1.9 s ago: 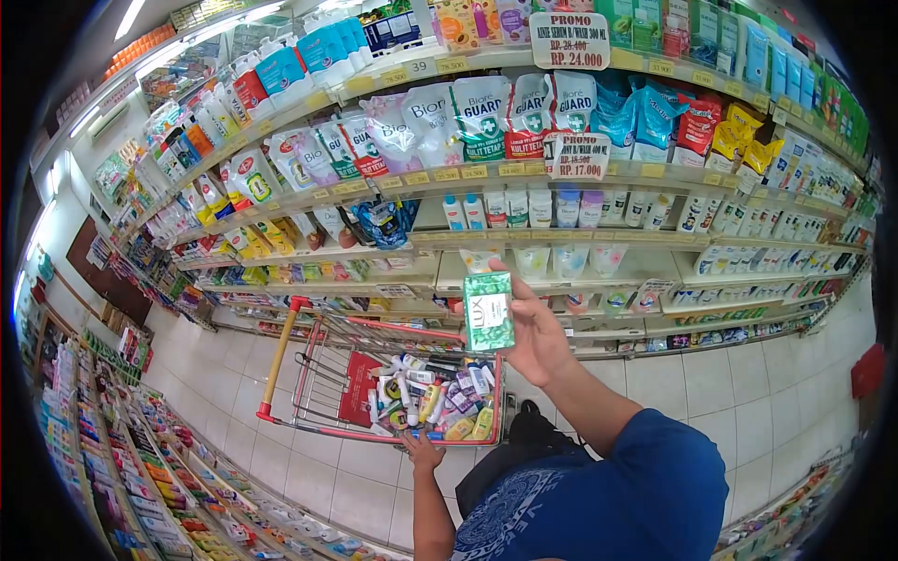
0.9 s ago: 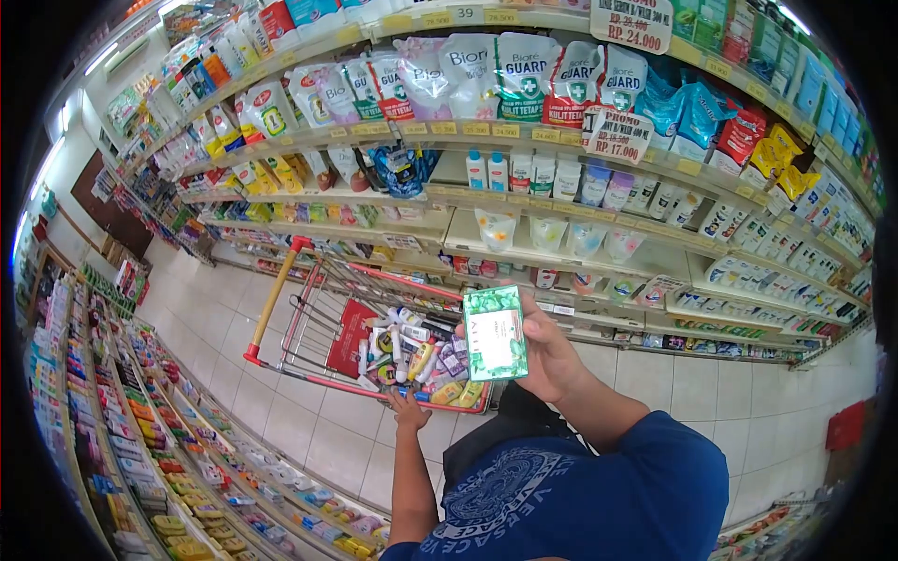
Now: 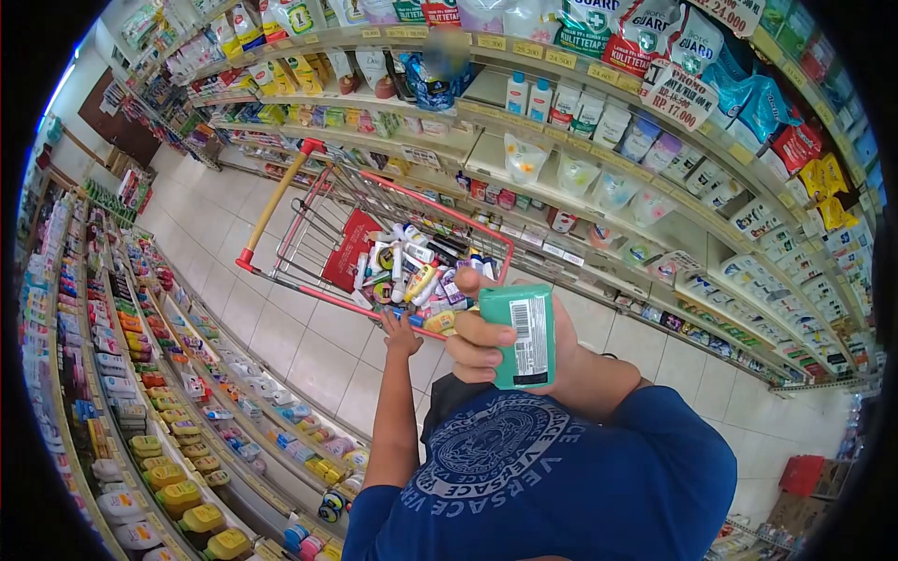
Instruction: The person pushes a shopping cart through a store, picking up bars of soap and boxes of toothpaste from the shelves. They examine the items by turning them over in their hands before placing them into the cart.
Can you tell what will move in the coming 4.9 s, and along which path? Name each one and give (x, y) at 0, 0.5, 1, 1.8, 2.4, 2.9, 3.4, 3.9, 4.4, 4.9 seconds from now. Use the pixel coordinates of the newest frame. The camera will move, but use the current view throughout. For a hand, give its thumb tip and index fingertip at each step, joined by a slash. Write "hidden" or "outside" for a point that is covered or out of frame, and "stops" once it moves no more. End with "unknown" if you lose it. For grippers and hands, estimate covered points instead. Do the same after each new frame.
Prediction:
green Lux soap bar: (518, 337) (454, 335) (444, 311) (474, 301) (473, 300) (424, 276) (419, 259) (428, 299) (396, 292) (396, 292)
right hand: (507, 281)/(467, 272) (468, 300)/(442, 281) (462, 295)/(435, 275) (476, 280)/(447, 273) (475, 289)/(466, 285) (422, 276)/(426, 269) (425, 248)/(396, 253) (431, 298)/(439, 288) (467, 331)/(473, 325) (467, 333)/(470, 329)

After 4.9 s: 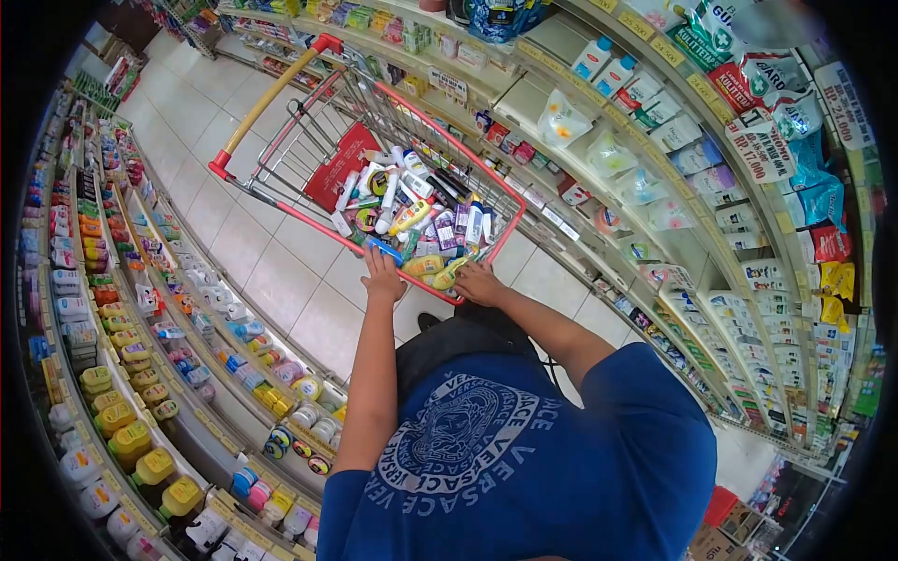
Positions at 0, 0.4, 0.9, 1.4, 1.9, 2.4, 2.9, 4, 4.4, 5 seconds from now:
red-trimmed wire shopping cart: (372, 174) (368, 170) (359, 163) (364, 168) (371, 171) (369, 172) (362, 165) (364, 145) stops
pink Lux soap bar: hidden hidden hidden hidden (525, 154) (523, 156) (512, 168) (595, 114) (603, 108) (572, 141)
left hand: (405, 284)/(385, 257) (395, 275)/(373, 246) (377, 244)/(356, 226) (451, 231)/(444, 223) (458, 239)/(456, 237) (459, 238)/(455, 236) stops
right hand: (457, 290)/(460, 286) (441, 285)/(443, 280) (433, 274)/(430, 269) (532, 196)/(536, 184) (522, 165)/(529, 158) (520, 161)/(526, 152) (519, 172)/(521, 161) (597, 139)/(610, 125) (607, 134)/(623, 111) (578, 126)/(555, 125)

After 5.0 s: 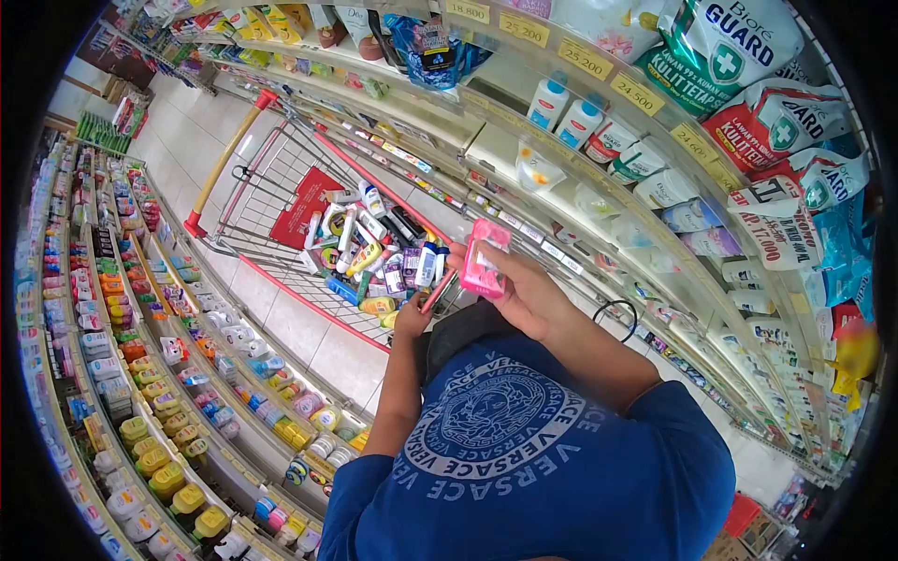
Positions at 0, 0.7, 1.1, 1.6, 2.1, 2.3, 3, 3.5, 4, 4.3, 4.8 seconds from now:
pink Lux soap bar: (485, 259) (498, 269) (484, 281) (491, 285) (492, 280) (494, 280) (483, 279) (491, 263) (491, 272) (509, 277) (519, 275)
right hand: (490, 243)/(468, 236) (498, 260)/(476, 238) (513, 254)/(461, 260) (512, 257)/(466, 272) (514, 246)/(468, 273) (517, 238)/(466, 276) (501, 262)/(465, 252) (486, 268)/(484, 238) (515, 238)/(461, 237) (524, 223)/(461, 242) (501, 240)/(470, 245)

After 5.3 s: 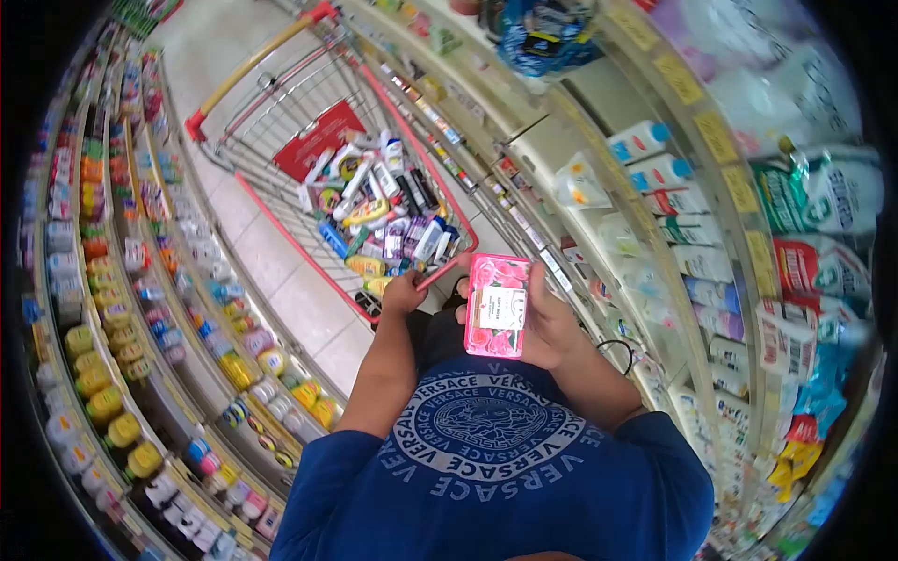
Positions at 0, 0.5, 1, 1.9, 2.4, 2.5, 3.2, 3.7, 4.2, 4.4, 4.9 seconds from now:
red-trimmed wire shopping cart: (341, 165) (336, 183) (337, 181) stops
pink Lux soap bar: (498, 306) (426, 266) (386, 248) (377, 231) stops
right hand: (543, 257)/(464, 263) (439, 237)/(395, 252) (387, 245)/(388, 243) (409, 251)/(406, 228) (500, 228)/(498, 219) (513, 218)/(517, 206) (512, 190)/(517, 181) stops

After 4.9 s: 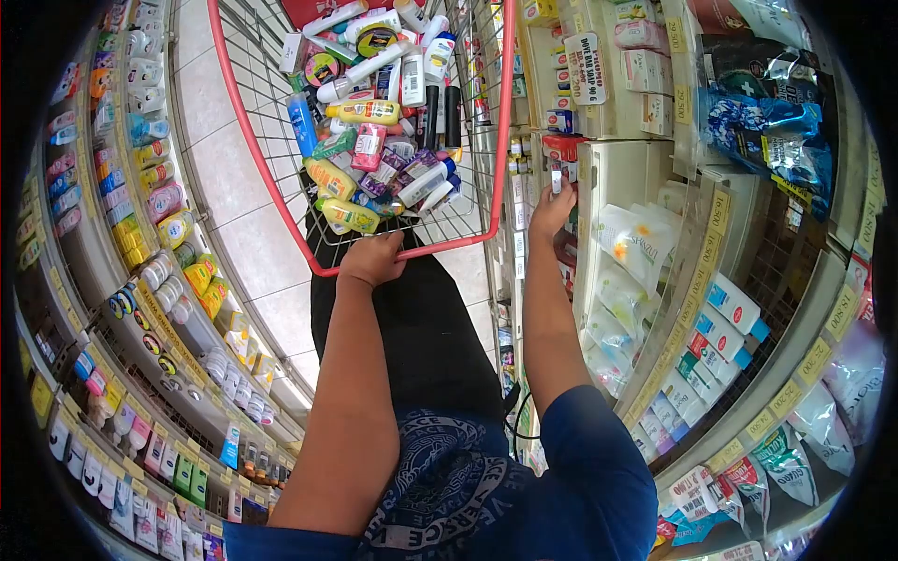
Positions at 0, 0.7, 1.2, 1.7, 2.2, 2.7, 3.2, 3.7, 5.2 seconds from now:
red-trimmed wire shopping cart: (363, 60) (364, 64) (366, 62) (379, 53) (384, 58) (367, 53) (365, 44) (359, 41) (351, 50)
red, white and blue SOS soap bar: (557, 180) (562, 263) (525, 340) (555, 442) (562, 506) (495, 532) (509, 519) (508, 537) (479, 539)
left hand: (400, 257)/(396, 243) (400, 254)/(396, 242) (405, 258)/(399, 247) (410, 264)/(404, 247) (351, 282)/(355, 258) (320, 272)/(334, 255) (331, 274)/(337, 252) stops
right hand: (551, 186)/(565, 178) (577, 271)/(593, 268) (563, 335)/(543, 323) (603, 430)/(565, 422) (593, 510)/(601, 487) (516, 525)/(505, 541) (532, 527)/(525, 524) (534, 557)/(536, 530) outside/(483, 530)

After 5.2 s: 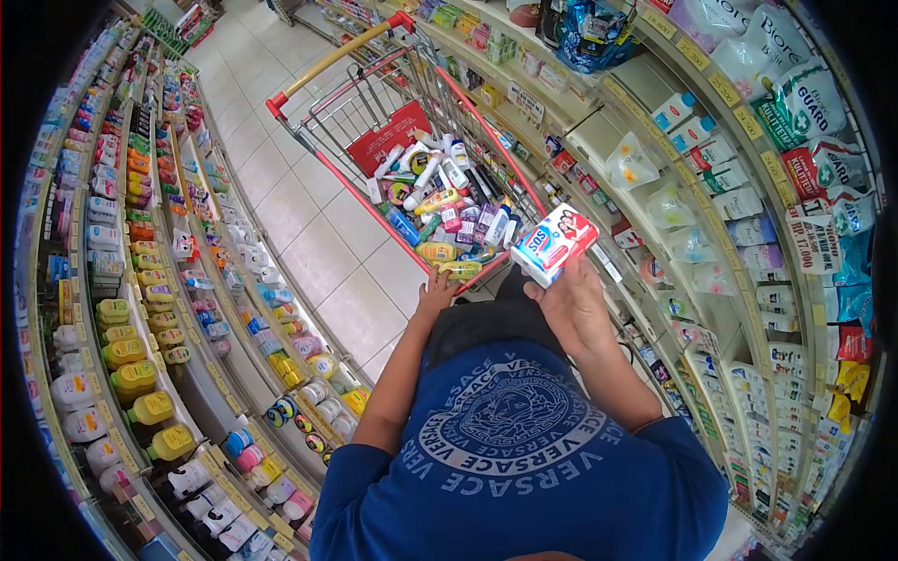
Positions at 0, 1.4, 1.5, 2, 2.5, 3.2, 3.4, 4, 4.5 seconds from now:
red, white and blue SOS soap bar: (554, 244) (498, 248) (490, 244) (470, 215) stops
left hand: (459, 300)/(459, 283) (459, 299)/(459, 286) (459, 300)/(459, 286) (458, 299)/(457, 286) (458, 299)/(458, 286) (467, 300)/(459, 284) (472, 291)/(460, 286) (490, 271)/(482, 253) (487, 250)/(478, 243)
right hand: (573, 258)/(552, 238) (496, 227)/(490, 228) (486, 223)/(482, 226) (469, 208)/(472, 211) (489, 244)/(489, 236) (492, 273)/(496, 259) (498, 269)/(496, 256) (498, 255)/(489, 247) (555, 222)/(559, 207)

